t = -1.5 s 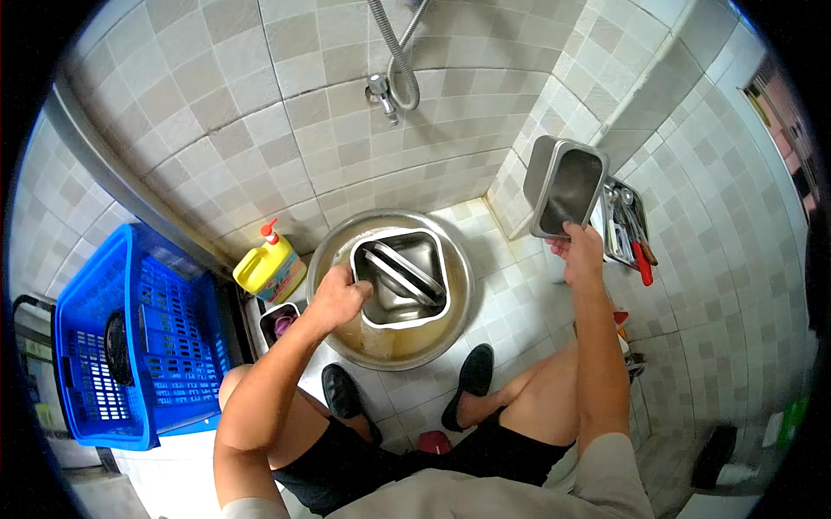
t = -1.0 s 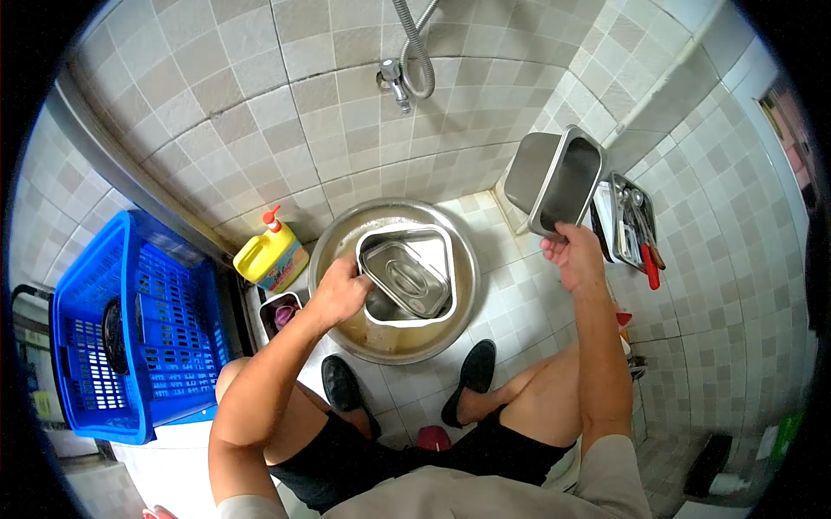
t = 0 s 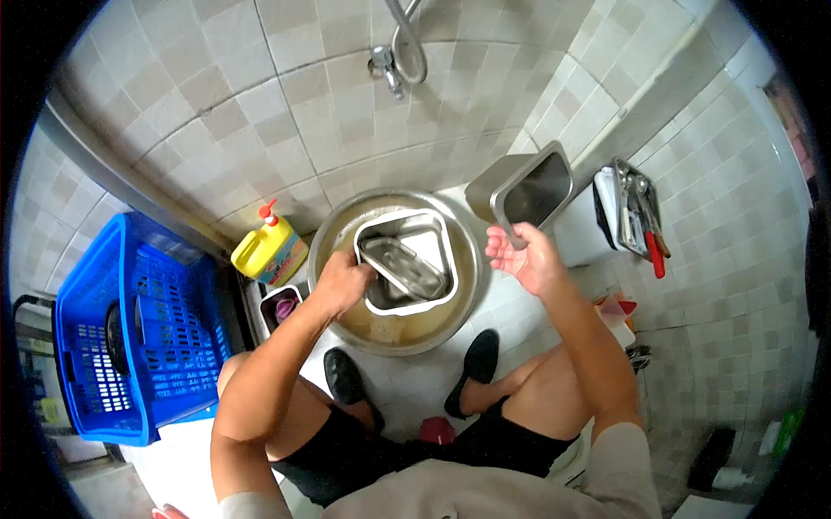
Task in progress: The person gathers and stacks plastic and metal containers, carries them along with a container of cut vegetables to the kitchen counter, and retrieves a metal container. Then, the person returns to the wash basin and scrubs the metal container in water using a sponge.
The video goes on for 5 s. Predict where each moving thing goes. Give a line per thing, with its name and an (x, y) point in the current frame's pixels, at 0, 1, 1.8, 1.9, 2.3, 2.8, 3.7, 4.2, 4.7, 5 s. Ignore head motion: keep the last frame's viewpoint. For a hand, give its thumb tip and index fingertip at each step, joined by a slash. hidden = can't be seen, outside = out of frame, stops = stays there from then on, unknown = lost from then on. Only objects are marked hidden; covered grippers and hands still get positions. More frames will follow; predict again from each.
small rectangular steel pan: (523, 191) (537, 181) (568, 208) (565, 226) (561, 259) (559, 250) stops
square steel container with lids inside: (405, 262) (389, 243) (392, 245) (394, 245) (399, 249) (404, 252) (419, 254) (422, 225) (437, 185) (435, 186)
left hand: (370, 270)/(374, 265) (361, 257)/(362, 256) (359, 257)/(363, 248) (358, 254)/(363, 245) (369, 249)/(373, 246) (377, 246)/(381, 240) (393, 265)/(396, 259) (394, 247)/(389, 225) (409, 223)/(363, 160) (399, 220)/(352, 161)
right hand: (514, 227)/(491, 232) (529, 217)/(511, 225) (583, 236)/(583, 240) (579, 250)/(580, 254) (563, 280)/(562, 283) (562, 271)/(561, 274) (518, 255)/(520, 236) (436, 266)/(430, 243) (433, 239)/(430, 212) (425, 245)/(424, 208)

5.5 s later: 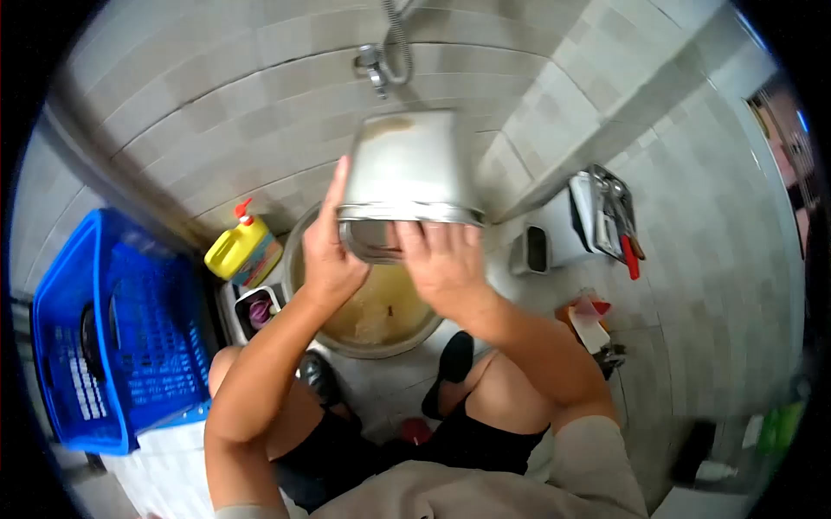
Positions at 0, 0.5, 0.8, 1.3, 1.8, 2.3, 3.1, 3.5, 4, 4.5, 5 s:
square steel container with lids inside: (410, 186) (397, 270) (405, 264) (409, 265) (440, 241) (551, 270) (543, 302) stops
left hand: (380, 219)/(343, 157) (375, 280)/(373, 280) (374, 270)/(375, 272) (384, 271)/(385, 267) (396, 241)/(390, 240) (367, 241)/(365, 236) (374, 245)/(370, 241) (369, 244)/(365, 239) (384, 250)/(379, 247) (371, 264)/(368, 261) (375, 264)/(372, 262)
right hand: (406, 245)/(404, 209) (410, 304)/(410, 294) (437, 236)/(448, 229) (452, 265)/(461, 280) (487, 250)/(493, 255) (571, 290)/(568, 299) (546, 320)/(543, 324) (555, 318)/(551, 321) (567, 329)/(555, 330) (589, 337)/(578, 334) (600, 338)/(587, 336)

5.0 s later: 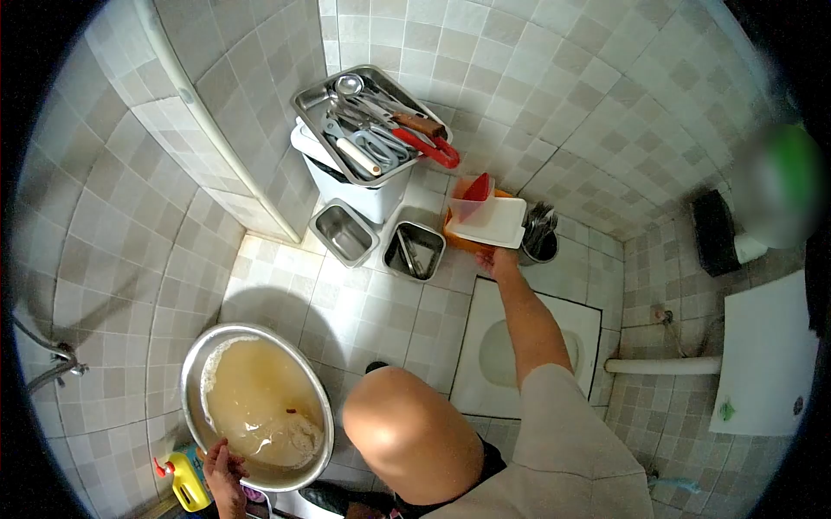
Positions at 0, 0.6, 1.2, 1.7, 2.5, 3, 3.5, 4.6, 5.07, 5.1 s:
orange tub stacked with plastic containers and lids: (484, 214) (525, 253) (401, 324) (187, 371) (223, 484) (212, 482) (181, 478) (125, 489) stops
left hand: (222, 448)/(225, 441) (213, 464)/(216, 452) (191, 485)/(189, 470) (179, 504)/(166, 484) outside/(195, 506) (220, 511)/(194, 497) (195, 496)/(156, 480) (152, 509)/(117, 506) (148, 506)/(115, 500) (148, 506)/(115, 499)
right hand: (502, 231)/(488, 239) (562, 260)/(542, 271) (467, 299)/(455, 295) (171, 351)/(195, 333) (208, 444)/(228, 433) (191, 452)/(212, 442) (145, 471)/(146, 452) unknown

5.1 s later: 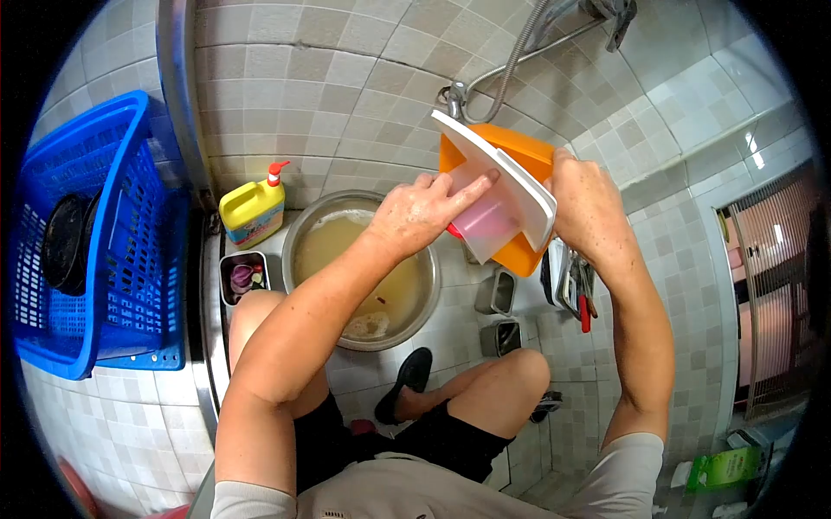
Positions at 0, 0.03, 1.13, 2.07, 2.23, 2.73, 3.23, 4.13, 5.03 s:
orange tub stacked with plastic containers and lids: (497, 195) (498, 195) (507, 190) (495, 219) (467, 252) (428, 290) (436, 267) (392, 272) (420, 314)
left hand: (444, 205)/(484, 179) (445, 204)/(485, 179) (454, 203)/(482, 180) (444, 220)/(487, 200) (422, 244)/(452, 231) (393, 277)/(416, 247) (374, 195)/(364, 178) (317, 142)/(315, 143) (245, 302)/(250, 316)
right hand: (557, 179)/(564, 175) (558, 179)/(565, 175) (565, 181)/(572, 161) (539, 212)/(542, 212) (506, 250)/(502, 257) (456, 291)/(451, 282) (474, 269)/(466, 272) (434, 262)/(427, 255) (457, 260)/(449, 266)

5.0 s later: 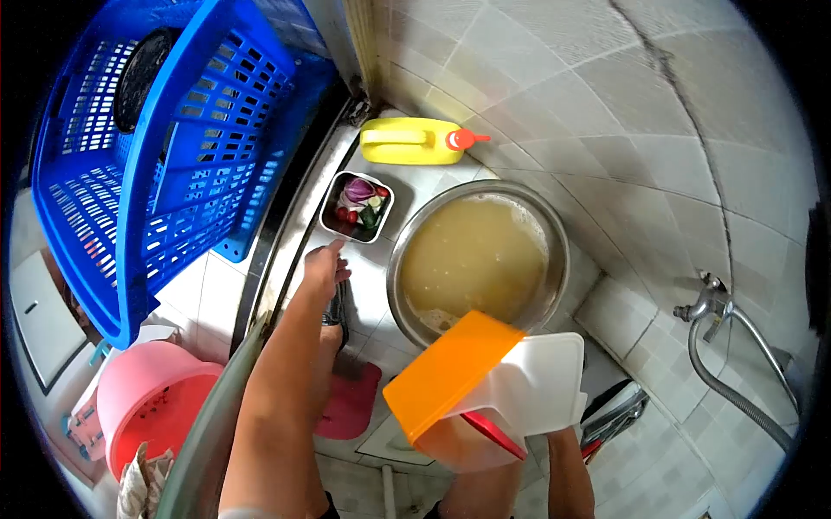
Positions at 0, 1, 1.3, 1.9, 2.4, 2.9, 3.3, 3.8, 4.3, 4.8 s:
orange tub stacked with plastic containers and lids: (480, 389) (497, 467) outside hidden hidden hidden hidden hidden hidden hidden
steel container of cut vegetables: (357, 206) (310, 335) (196, 411) hidden hidden hidden hidden hidden hidden hidden
left hand: (339, 242)/(338, 250) (307, 352)/(316, 360) (227, 416)/(239, 419) unknown
right hand: (549, 386)/(543, 371) (575, 476)/(565, 446) outside unknown

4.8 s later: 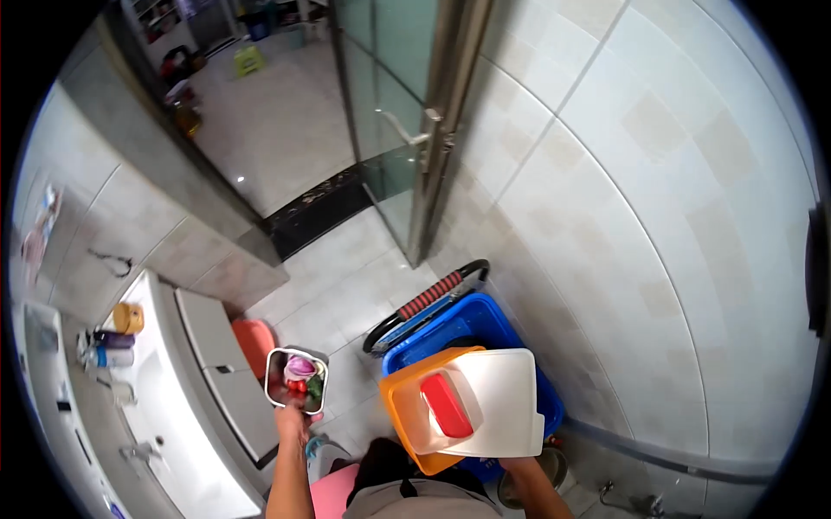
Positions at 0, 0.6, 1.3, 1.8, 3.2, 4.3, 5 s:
orange tub stacked with plastic containers and lids: (462, 407) (357, 313) (276, 123) (277, 69) outside outside outside
steel container of cut vegetables: (296, 379) (259, 314) (233, 172) (241, 118) (239, 38) outside outside
left hand: (300, 401)/(299, 391) (254, 329)/(256, 326) (240, 179)/(243, 183) (241, 122)/(241, 127) (238, 38)/(239, 41) outside outside
right hand: (495, 423)/(489, 415) (381, 307)/(376, 310) (296, 119)/(294, 124) (287, 61)/(286, 67) outside outside outside

